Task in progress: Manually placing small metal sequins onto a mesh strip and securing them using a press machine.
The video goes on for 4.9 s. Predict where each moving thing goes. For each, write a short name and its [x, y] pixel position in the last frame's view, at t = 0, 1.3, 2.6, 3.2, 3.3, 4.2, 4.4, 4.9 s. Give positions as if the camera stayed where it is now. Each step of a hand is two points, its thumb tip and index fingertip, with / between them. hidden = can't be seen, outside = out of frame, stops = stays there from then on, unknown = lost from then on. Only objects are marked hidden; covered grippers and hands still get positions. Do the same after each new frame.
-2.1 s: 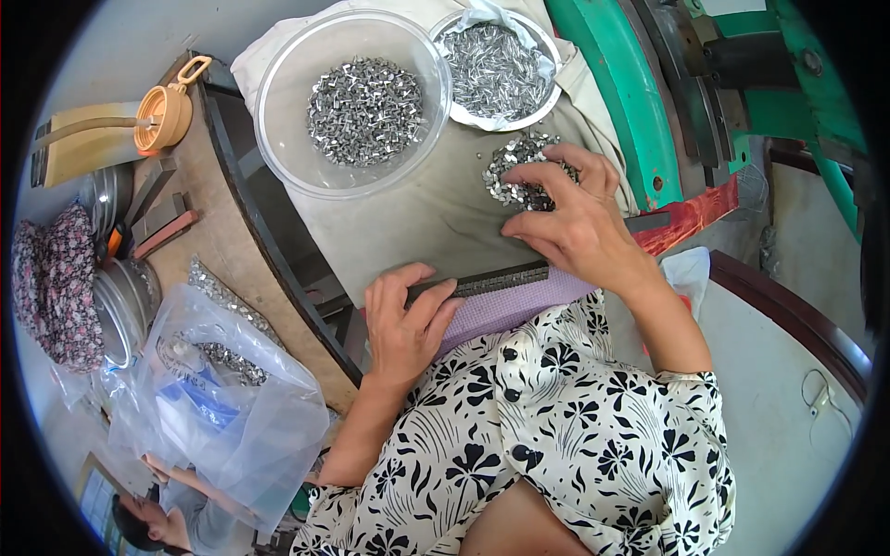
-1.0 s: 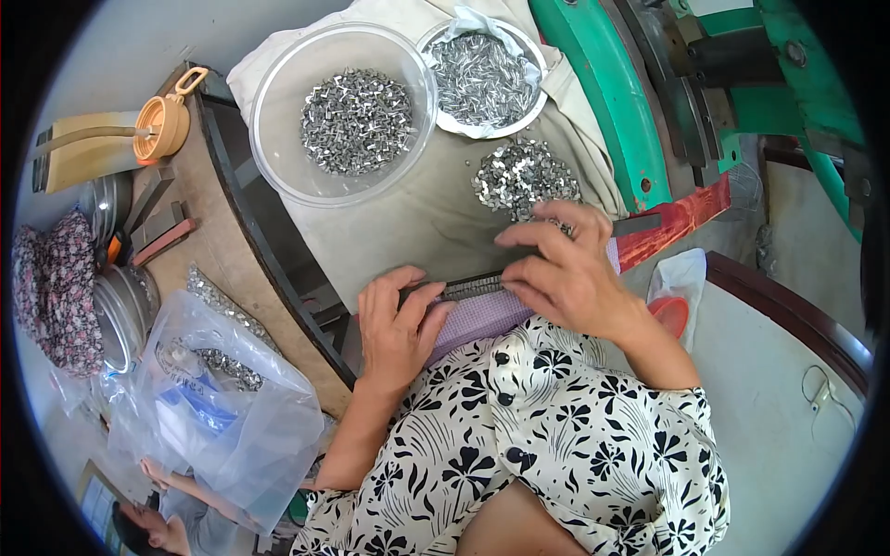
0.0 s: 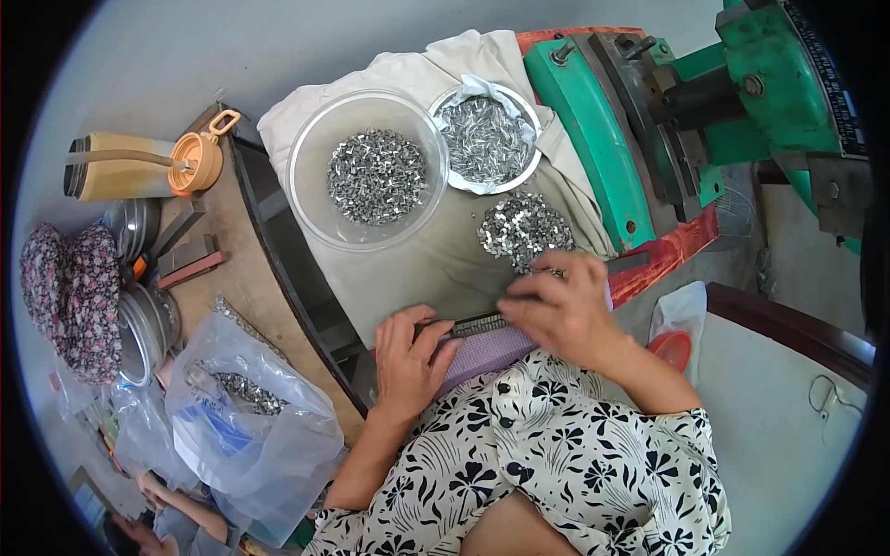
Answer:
bunch of thin metal pins: hidden hidden [527, 135] [527, 138] [522, 140] [515, 258] [508, 268] hidden
left hand: [453, 346]/[445, 324] [527, 218]/[523, 191] [513, 142]/[504, 138] [514, 145]/[511, 136] [513, 146]/[509, 132] [502, 279]/[494, 275] [490, 291]/[492, 285] [518, 276]/[516, 273]
right hand: [516, 316]/[505, 304] [511, 139]/[509, 139] [521, 131]/[501, 137] [530, 122]/[520, 131] [523, 123]/[514, 131] [510, 249]/[511, 255] [502, 257]/[502, 262] [530, 242]/[540, 252]

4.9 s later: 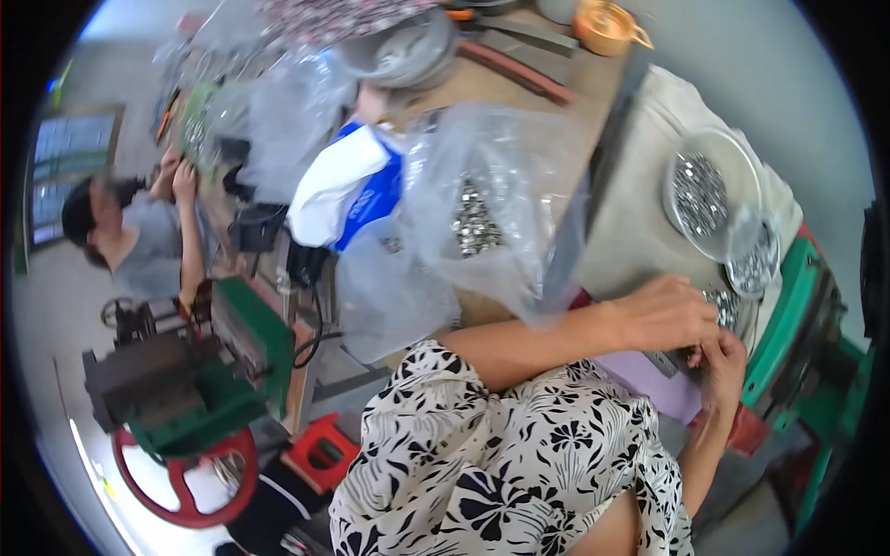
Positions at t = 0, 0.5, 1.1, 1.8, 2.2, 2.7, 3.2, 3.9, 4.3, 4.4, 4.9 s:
bunch of thin metal pins: hidden hidden hidden [660, 331] [631, 324] [623, 322] [623, 321] [634, 328] [645, 338] [645, 338] [649, 345]
left hand: [695, 340]/[695, 337] [698, 339]/[696, 335] [678, 334]/[677, 326] [604, 339]/[620, 316] stops
right hand: [703, 330]/[699, 341] [710, 329]/[705, 337] [711, 329]/[708, 331] [658, 336]/[667, 332] [633, 333]/[637, 328] [626, 332]/[636, 323] [627, 331]/[637, 323] [634, 339]/[644, 333] [642, 348]/[652, 340] [642, 349]/[652, 340] [646, 354]/[660, 349]

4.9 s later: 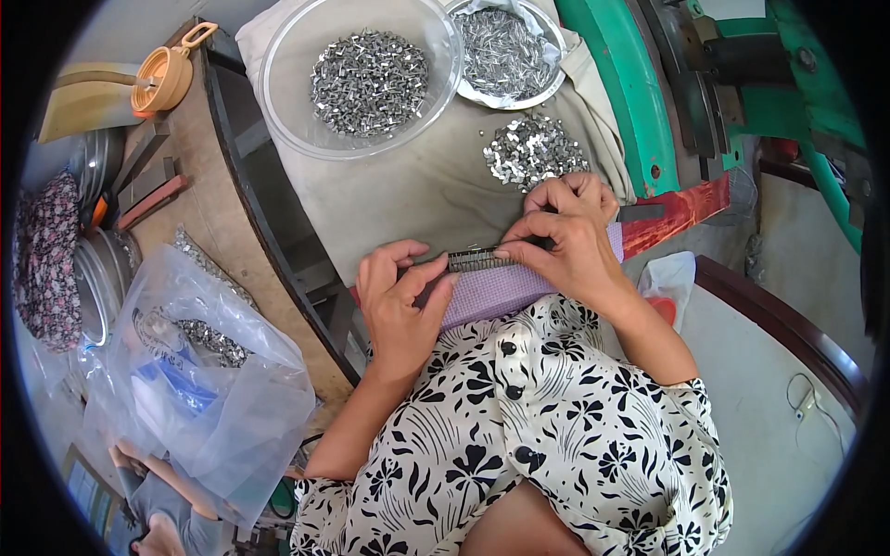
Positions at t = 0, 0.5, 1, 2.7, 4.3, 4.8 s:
bunch of thin metal pins: [498, 247] [502, 247] [509, 247] [535, 239] hidden hidden
right hand: [505, 258]/[514, 239] [506, 256]/[515, 239] [515, 255]/[522, 239] [545, 248]/[545, 235] [543, 251]/[546, 237] [523, 272]/[521, 261]

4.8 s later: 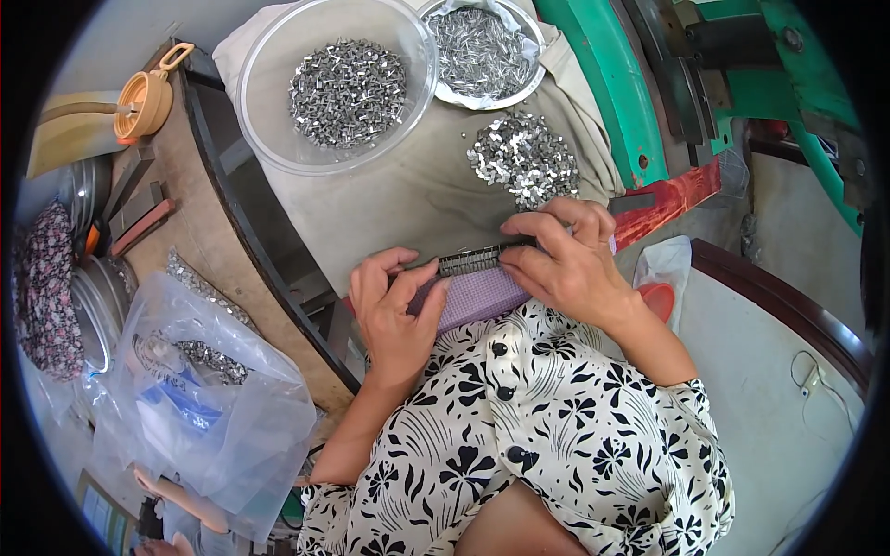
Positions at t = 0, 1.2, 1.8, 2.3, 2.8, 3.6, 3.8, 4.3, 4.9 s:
flat dark metal cover strip: [631, 202] [631, 202] [631, 202] [631, 202] [631, 202] [629, 205] [629, 208] [587, 243] [486, 261]
right hand: [515, 271]/[512, 260] [549, 231]/[552, 220] [534, 247]/[539, 235] [526, 272]/[524, 263] [516, 270]/[514, 260] [632, 226]/[640, 200] [635, 221]/[640, 198] [594, 263]/[603, 237] [516, 273]/[511, 248]

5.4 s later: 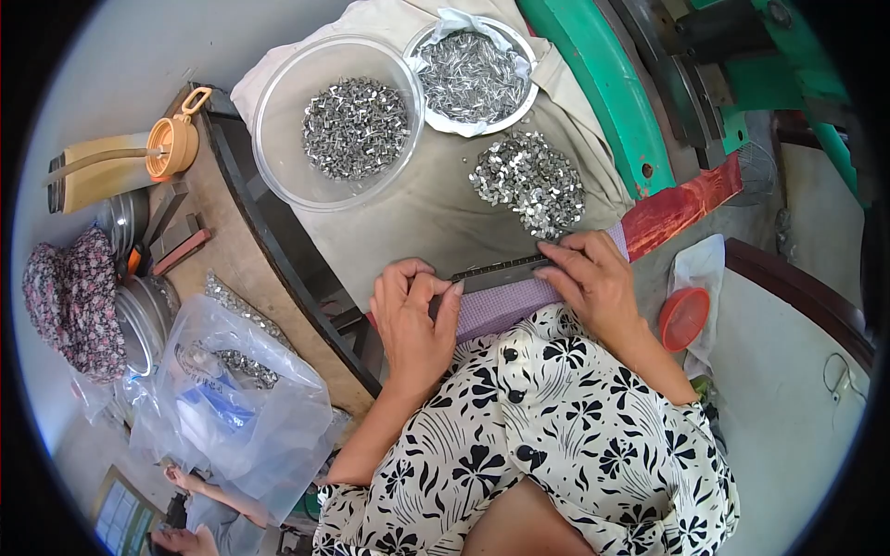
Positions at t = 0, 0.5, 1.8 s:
slotted metal mesh strip: [494, 267] [496, 290] [708, 159]
flat dark metal cover strip: [496, 277] [504, 289] [736, 160]
left hand: [455, 293]/[442, 291] [455, 313]/[455, 289] [683, 119]/[695, 108]
right hand: [540, 275]/[547, 246] [542, 290]/[544, 267] [717, 202]/[731, 190]

